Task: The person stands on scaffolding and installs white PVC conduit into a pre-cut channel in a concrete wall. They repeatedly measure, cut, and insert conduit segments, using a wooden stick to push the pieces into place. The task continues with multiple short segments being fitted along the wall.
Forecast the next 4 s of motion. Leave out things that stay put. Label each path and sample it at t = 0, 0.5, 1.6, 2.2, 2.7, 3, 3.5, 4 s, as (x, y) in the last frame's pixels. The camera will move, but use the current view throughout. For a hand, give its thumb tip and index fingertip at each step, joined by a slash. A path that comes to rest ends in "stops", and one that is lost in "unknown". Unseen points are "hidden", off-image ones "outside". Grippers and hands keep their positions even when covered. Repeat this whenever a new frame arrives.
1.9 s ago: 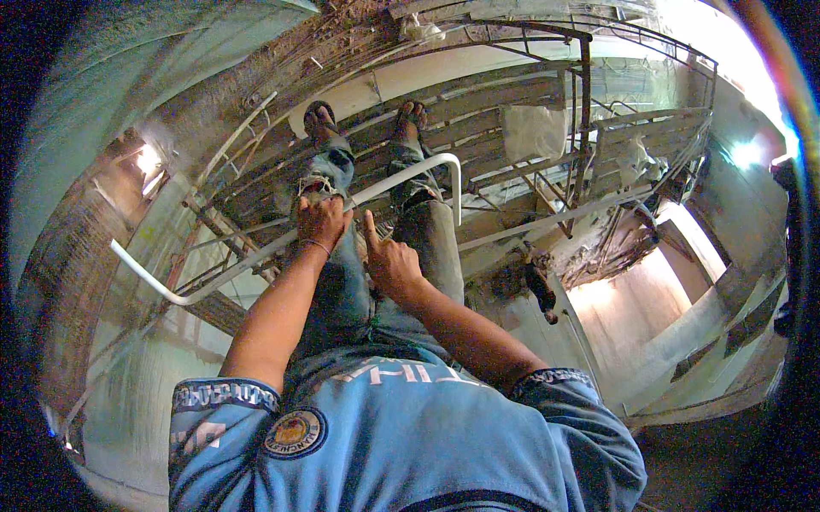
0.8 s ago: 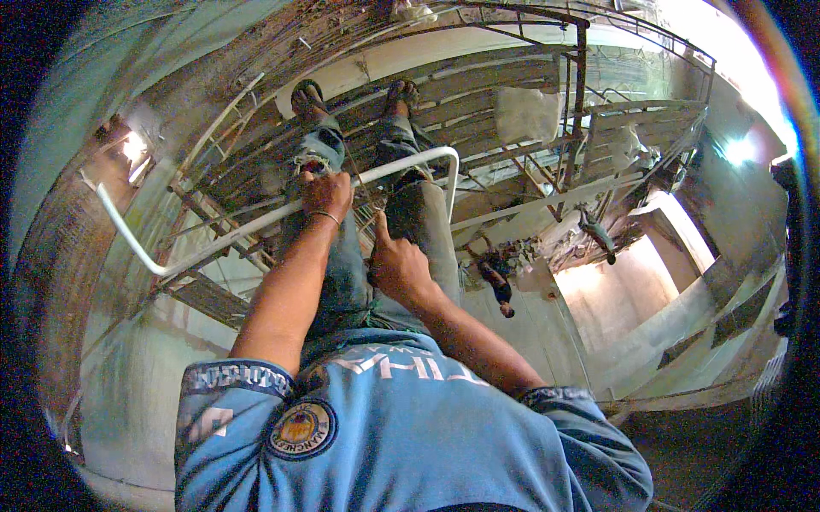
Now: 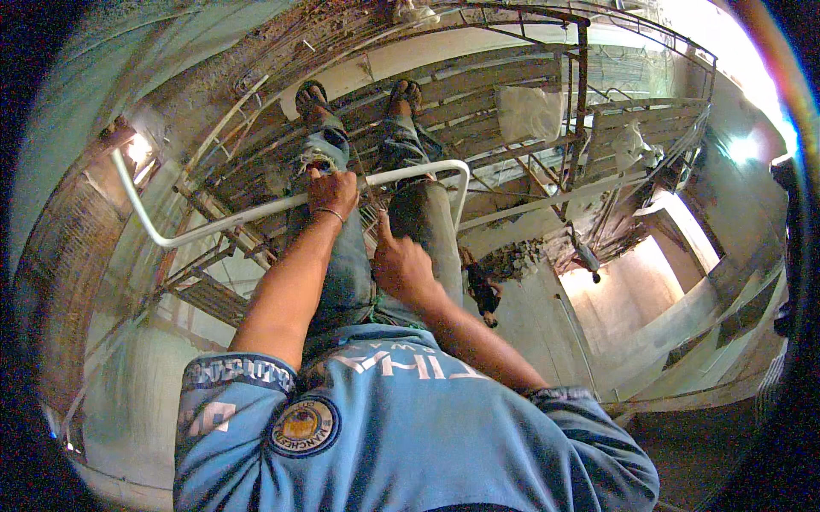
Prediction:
bent white PVC conduit: (314, 197) (316, 194) (320, 198) (345, 215) (365, 164) (409, 174) (435, 132) (473, 144)
orange hacksaw blade: (370, 192) (377, 189) (376, 202) (389, 209) (438, 248) (467, 217) (531, 237) (552, 269)
left hand: (347, 185)/(343, 187) (349, 176)/(346, 179) (354, 182)/(350, 186) (379, 206)/(368, 200) (388, 167)/(376, 156) (433, 186)/(414, 168) (451, 152)/(435, 126) (490, 165)/(468, 146)
right hand: (381, 252)/(386, 211) (393, 255)/(400, 216) (394, 264)/(394, 226) (402, 261)/(405, 225) (445, 292)/(452, 246) (470, 285)/(480, 236) (514, 316)/(543, 272) (526, 323)/(562, 295)

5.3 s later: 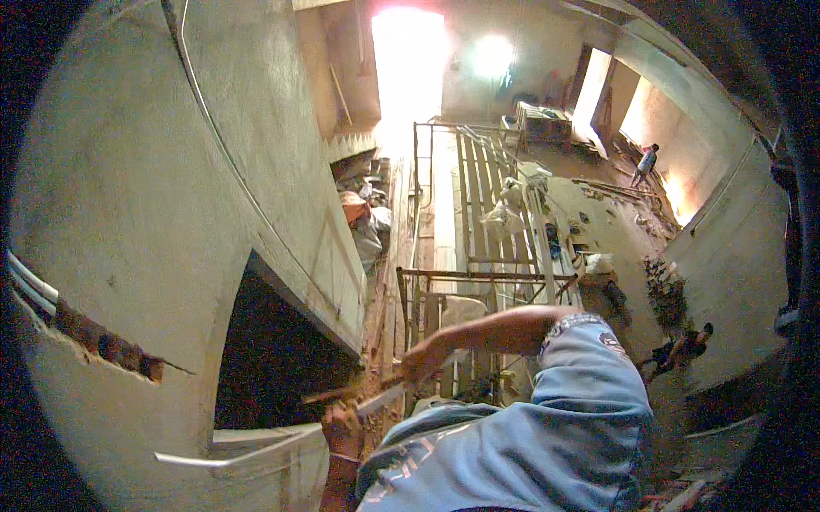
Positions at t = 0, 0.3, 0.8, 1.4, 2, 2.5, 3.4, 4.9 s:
bent white PVC conduit: (359, 411) (385, 421) (441, 333) (456, 379) (434, 369) (468, 382) (459, 368) (465, 378)
orange hacksaw blade: (352, 389) (365, 406) (379, 419) (428, 371) (414, 354) (454, 353) (458, 346) (448, 337)
white PVC conduit offcut: hidden hidden hidden hidden (364, 382) (446, 370) (456, 361) (456, 361)
left hand: (361, 411)/(353, 408) (373, 456)/(371, 456) (383, 454)/(378, 455) (338, 453)/(334, 461) (411, 389)/(404, 387) (427, 434)/(412, 414) (439, 481)/(425, 471) (461, 370)/(461, 369)
right hand: (411, 385)/(416, 379) (412, 396)/(402, 381) (428, 404)/(427, 397) (473, 372)/(476, 371) (442, 389)/(447, 375) (474, 392)/(483, 386) (457, 374)/(469, 373) (470, 364)/(474, 366)

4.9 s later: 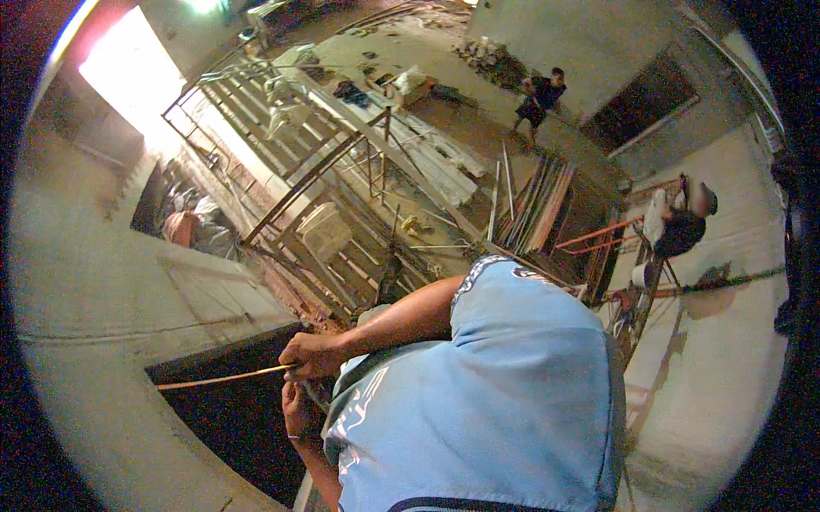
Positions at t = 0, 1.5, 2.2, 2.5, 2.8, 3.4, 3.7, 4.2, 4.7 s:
bent white PVC conduit: (311, 390) (415, 431) (432, 420) (422, 425) (417, 425) (409, 424) (407, 429) (399, 424) (402, 415)
orange hacksaw blade: (228, 378) (350, 405) (365, 408) (368, 401) (363, 402) (353, 402) (358, 400) (351, 399) (354, 394)
left hand: (299, 381)/(302, 372) (383, 397)/(385, 404) (401, 386)/(402, 393) (393, 389)/(396, 395) (391, 390)/(395, 395) (386, 391)/(388, 392) (381, 395)/(386, 395) (376, 391)/(380, 390) (376, 385)/(376, 387)
right hand: (293, 378)/(303, 370) (365, 395)/(364, 395) (374, 402)/(378, 403) (380, 394)/(384, 395) (376, 394)/(382, 395) (369, 397)/(374, 399) (373, 394)/(376, 398) (362, 393)/(369, 397) (370, 389)/(377, 388)

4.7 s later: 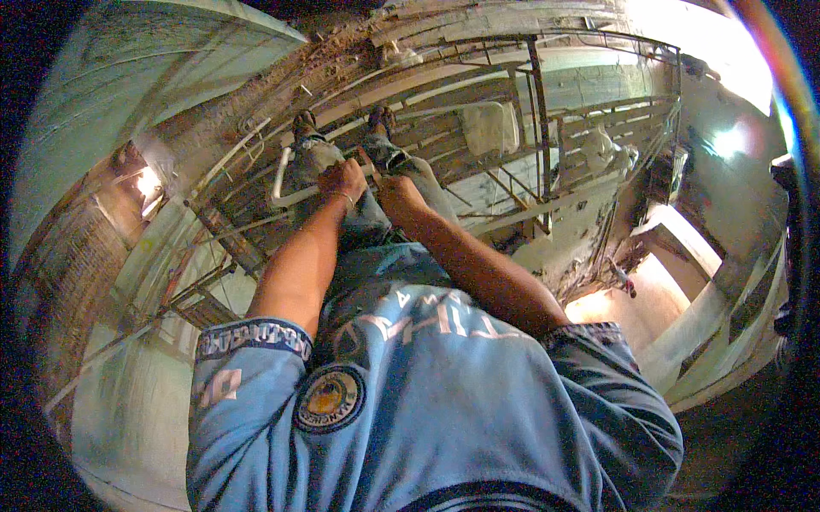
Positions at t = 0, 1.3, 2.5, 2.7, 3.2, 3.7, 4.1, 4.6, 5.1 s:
bent white PVC conduit: (302, 195) (316, 199) (401, 165) (355, 165) (371, 155) (421, 130) (403, 152) (659, 230) (628, 297)
orange hacksaw blade: (370, 166) (393, 155) outside (649, 57) (694, 91) (680, 67) (636, 129) hidden outside
left hand: (352, 170)/(346, 166) (377, 168)/(370, 167) outside unknown
right hand: (379, 196)/(378, 205) (395, 175)/(393, 188) (564, 99)/(566, 102) (583, 108)/(586, 102) (595, 145)/(578, 104) (554, 140)/(536, 108) (588, 138)/(585, 112) (659, 166)/(657, 143) (674, 141)/(694, 152)

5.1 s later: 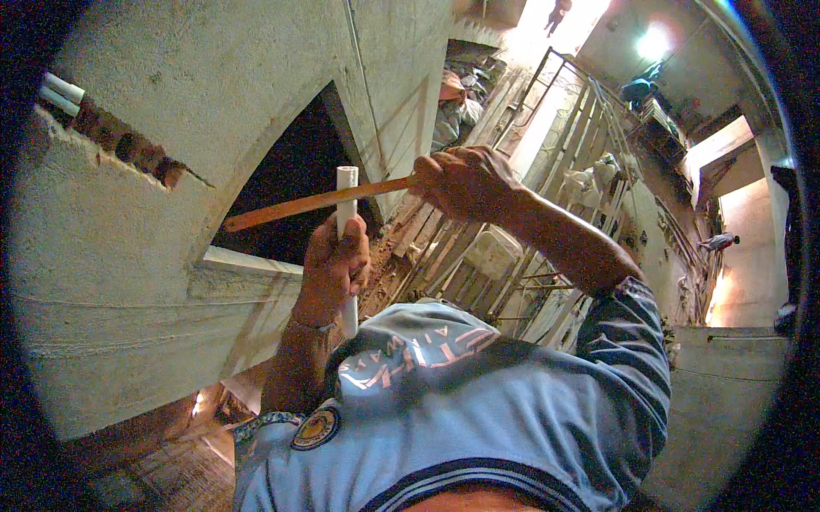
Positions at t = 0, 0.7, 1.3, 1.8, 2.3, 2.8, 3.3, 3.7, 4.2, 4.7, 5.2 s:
bent white PVC conduit: (348, 250) (360, 252) (359, 250) (360, 257) (355, 254) (354, 256) (365, 257) (356, 219) (295, 272) (275, 251) (361, 235)
orange hacksaw blade: (320, 201) (311, 194) (347, 144) (302, 218) (399, 113) (309, 229) (475, 69) (425, 95) (323, 164) (509, 122) hidden
left hand: (355, 216)/(360, 240) (373, 218)/(373, 234) (375, 232)/(367, 248) (378, 227)/(376, 247) (376, 239)/(372, 249) (366, 227)/(370, 254) (368, 250)/(387, 266) (381, 199)/(370, 195) (379, 192)/(357, 186) (309, 176)/(297, 189) (270, 175)/(315, 175)
right hand: (421, 182)/(434, 171) (417, 195)/(413, 187) (427, 155)/(440, 143) (388, 210)/(410, 198) (443, 140)/(446, 129) (402, 213)/(418, 201) (514, 118)/(510, 102) (471, 152)/(468, 165) (406, 190)/(426, 189) (540, 159)/(534, 143) (394, 241)/(395, 236)

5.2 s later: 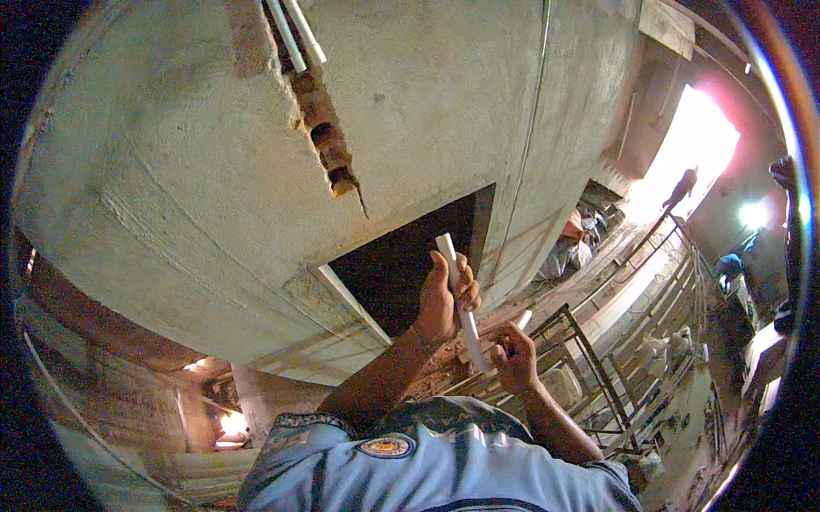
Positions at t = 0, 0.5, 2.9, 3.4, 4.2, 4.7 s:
bent white PVC conduit: (469, 326) (452, 312) (357, 173) (381, 182) (341, 142) (339, 131)
orange hacksaw blade: hidden hidden (347, 163) (366, 200) (332, 164) (339, 139)
left hand: (429, 250)/(459, 268) (367, 170)/(374, 180) (286, 77)/(283, 61) (283, 67)/(297, 50) (288, 66)/(301, 45) (291, 63)/(298, 45)
right hand: (488, 342)/(490, 339) (444, 343)/(447, 339) (357, 203)/(362, 208) (368, 194)/(371, 200) (340, 167)/(344, 161) (331, 157)/(336, 145)

